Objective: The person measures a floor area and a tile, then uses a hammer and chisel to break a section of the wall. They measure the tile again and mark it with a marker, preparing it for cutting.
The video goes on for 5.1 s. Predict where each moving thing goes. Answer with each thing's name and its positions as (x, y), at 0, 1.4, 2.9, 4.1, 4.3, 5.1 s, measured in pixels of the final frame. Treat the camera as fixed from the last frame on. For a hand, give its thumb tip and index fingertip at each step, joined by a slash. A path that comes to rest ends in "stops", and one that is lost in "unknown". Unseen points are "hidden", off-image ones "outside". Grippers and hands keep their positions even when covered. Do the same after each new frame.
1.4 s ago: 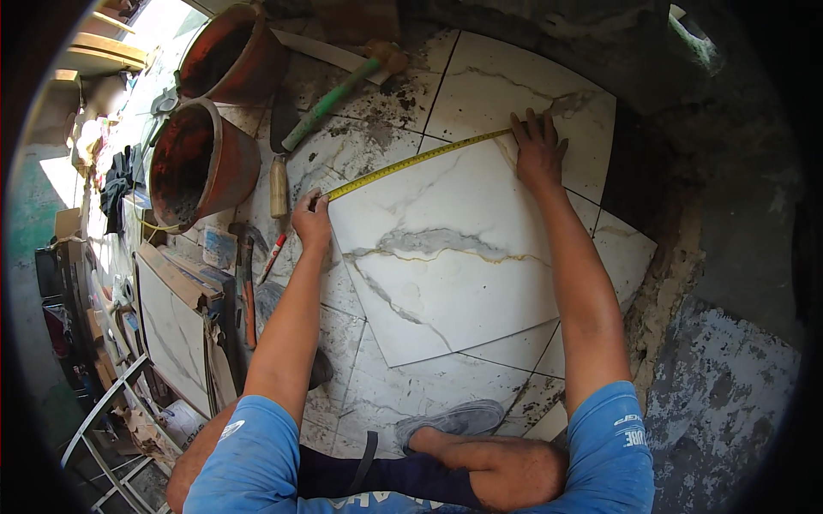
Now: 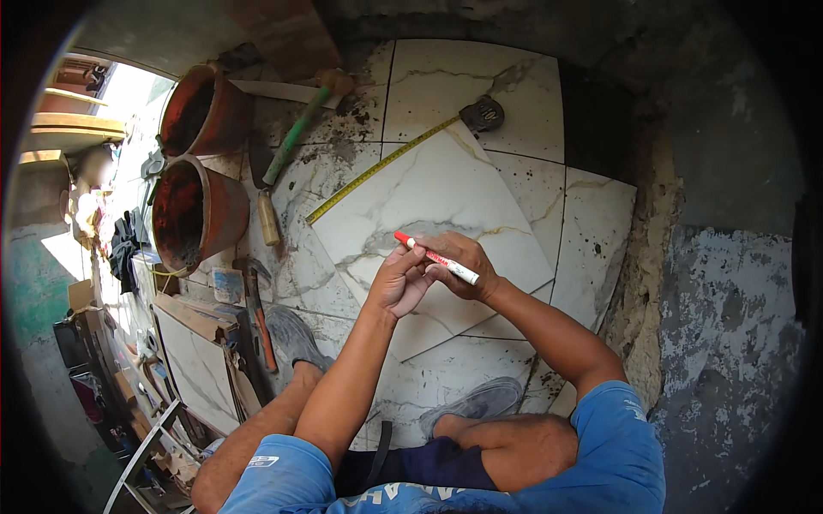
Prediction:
white marker with red cap: (436, 258) (452, 274) (479, 230) (493, 223) (499, 216) (485, 228)
left hand: (418, 245)/(421, 239) (450, 303)/(435, 310) (482, 250)/(474, 229) (503, 230)/(490, 231) (504, 226)/(489, 239) (479, 236)/(469, 246)
right hand: (424, 273)/(420, 240) (438, 292)/(463, 290) (474, 203)/(498, 205) (485, 204)/(506, 208) (490, 200)/(510, 202) (468, 218)/(485, 218)

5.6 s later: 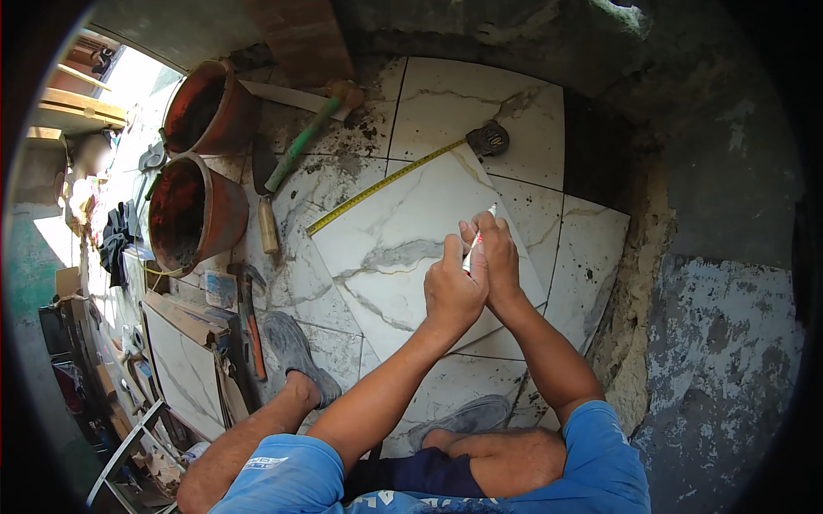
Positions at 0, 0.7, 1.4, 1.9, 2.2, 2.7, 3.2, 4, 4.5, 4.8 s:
tape measure with yellow blade: (487, 140) (487, 140) (491, 140) (490, 139) (490, 139) (490, 139) (490, 139) (497, 135) (490, 145) (531, 232)
white marker with red cap: (478, 239) (481, 187) (464, 169) (457, 168) (457, 169) (456, 169) (455, 169) (480, 156) (495, 154) (538, 242)
left hand: (481, 245)/(465, 255) (323, 218)/(314, 206) (311, 230)/(310, 225) (310, 231)/(309, 226) (310, 231)/(308, 225) (310, 231)/(309, 225) (310, 230)/(308, 225) (310, 232)/(309, 226) (307, 234)/(305, 235) (339, 332)/(338, 331)
right hand: (461, 227)/(476, 228) (450, 180)/(449, 170) (434, 169)/(438, 167) (431, 169)/(434, 165) (431, 170)/(434, 166) (430, 170)/(434, 167) (430, 170)/(433, 166) (456, 140)/(464, 129) (486, 155)/(486, 133) (528, 242)/(529, 219)

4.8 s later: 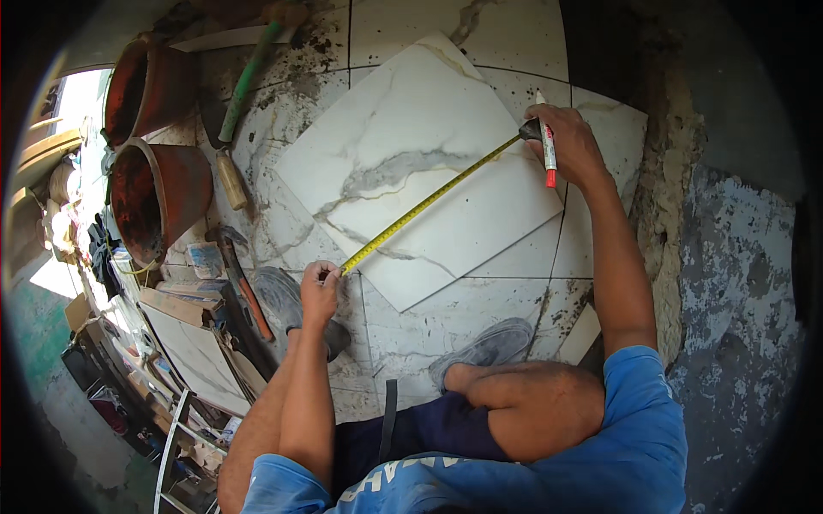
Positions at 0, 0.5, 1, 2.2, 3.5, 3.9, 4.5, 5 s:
tape measure with yellow blade: (535, 130) (578, 182) (562, 188) (570, 186) (571, 188) (572, 189) (595, 196) (519, 247)
white marker with red cap: (547, 141) (585, 194) (568, 200) (540, 262) (537, 261) (583, 222) (613, 198) (544, 220)
left hand: (334, 274)/(334, 272) (377, 298)/(376, 299) (376, 294)/(375, 295) (375, 295)/(374, 298) (375, 295)/(373, 297) (377, 296)/(375, 298) (371, 233)/(364, 231) (519, 236)/(508, 205)
right hand: (534, 142)/(532, 115) (577, 193)/(578, 164) (568, 193)/(562, 170) (521, 245)/(525, 237) (517, 247)/(520, 237) (560, 206)/(575, 192) (588, 195)/(599, 179) (517, 230)/(518, 207)

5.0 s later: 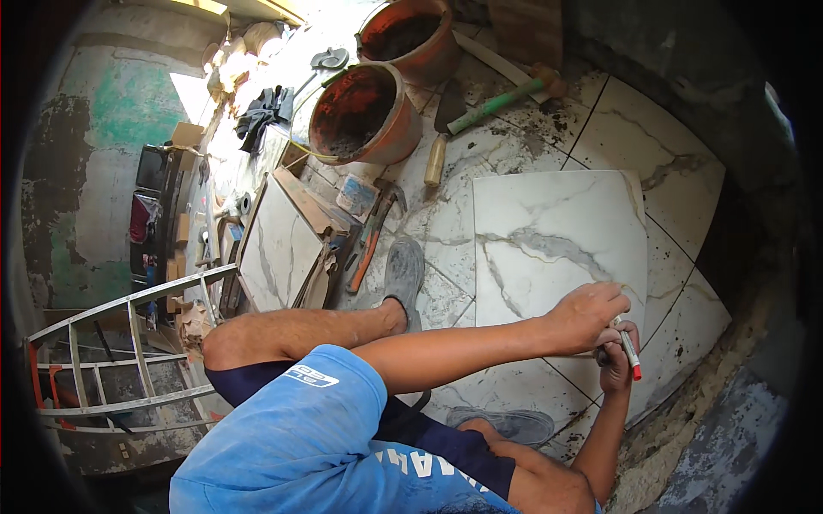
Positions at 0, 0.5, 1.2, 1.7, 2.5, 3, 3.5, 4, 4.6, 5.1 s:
tape measure with yellow blade: (606, 352) (515, 302) (485, 300) (499, 297) (429, 275) (424, 262) hidden hidden hidden hidden
white marker with red cap: (628, 348) (537, 307) (509, 301) (522, 295) (442, 275) (444, 261) (354, 250) (321, 253) (322, 248) (320, 244)
white marble-patterned tile: (279, 247) (279, 247) (279, 247) (279, 247) (279, 247) (279, 247) (299, 258) (273, 260) stops
left hand: (616, 339)/(625, 313) outside (339, 463)/(356, 406) (320, 286)/(311, 279) (306, 243)/(296, 239) (295, 243)/(285, 241) (284, 288)/(270, 299) (287, 294)/(274, 309) stops
right hand: (608, 342)/(616, 330) (506, 308)/(525, 295) (480, 304)/(498, 290) (502, 310)/(516, 285) (431, 279)/(436, 261) (433, 256)/(438, 243) (346, 246)/(346, 233) (315, 250)/(310, 235) (317, 249)/(315, 233) (312, 247)/(315, 231)

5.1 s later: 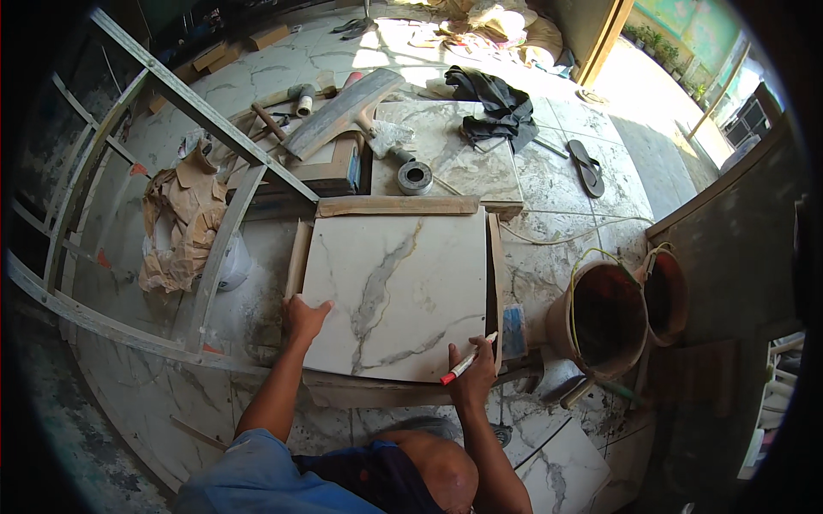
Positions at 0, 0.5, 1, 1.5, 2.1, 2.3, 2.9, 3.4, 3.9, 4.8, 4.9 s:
white marker with red cap: (467, 361) (469, 360) (474, 342) (480, 410) outside outside outside outside outside outside outside
white marble-patterned tile: (395, 296) (393, 293) (396, 289) (422, 325) (665, 483) (615, 511) (521, 492) (450, 432) (450, 435) (539, 477) (537, 475)
left hand: (330, 305)/(301, 301) (320, 301)/(299, 300) (306, 282)/(296, 295) (302, 290)/(300, 297) (597, 362)/(612, 359) (609, 430)/(599, 421) (490, 431)/(466, 418) (489, 391)/(485, 403) (500, 395)/(500, 405) (515, 403)/(484, 399) (512, 402)/(481, 398)
right hand: (452, 349)/(472, 341) (456, 346)/(476, 340) (465, 333)/(487, 332) (475, 394)/(494, 402) (665, 501)/(664, 510) outside outside outside outside outside outside

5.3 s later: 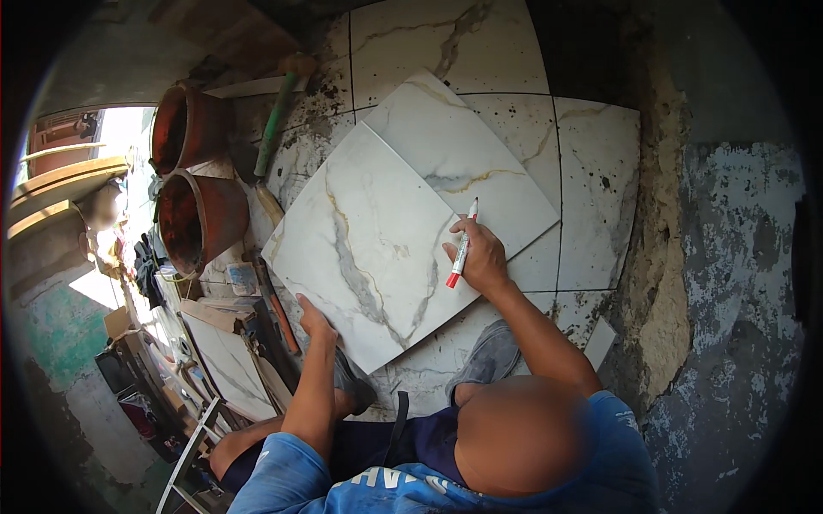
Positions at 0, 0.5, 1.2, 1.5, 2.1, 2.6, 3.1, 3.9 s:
white marker with red cap: (463, 244) (501, 238) (468, 235) (476, 264) (506, 284) stops
white marble-patterned tile: (370, 248) (397, 237) (379, 229) (392, 232) (394, 237) (390, 234) (393, 231) (400, 230)
left hand: (298, 292)/(318, 302) (330, 283)/(348, 296) (306, 273)/(327, 294) (303, 272)/(320, 291) (300, 267)/(313, 288) (304, 269)/(316, 291) (309, 269)/(322, 292) (323, 257)/(305, 275)
right hand: (452, 245)/(462, 227) (482, 240)/(497, 222) (455, 236)/(466, 217) (463, 262)/(475, 246) (485, 274)/(510, 267) stops

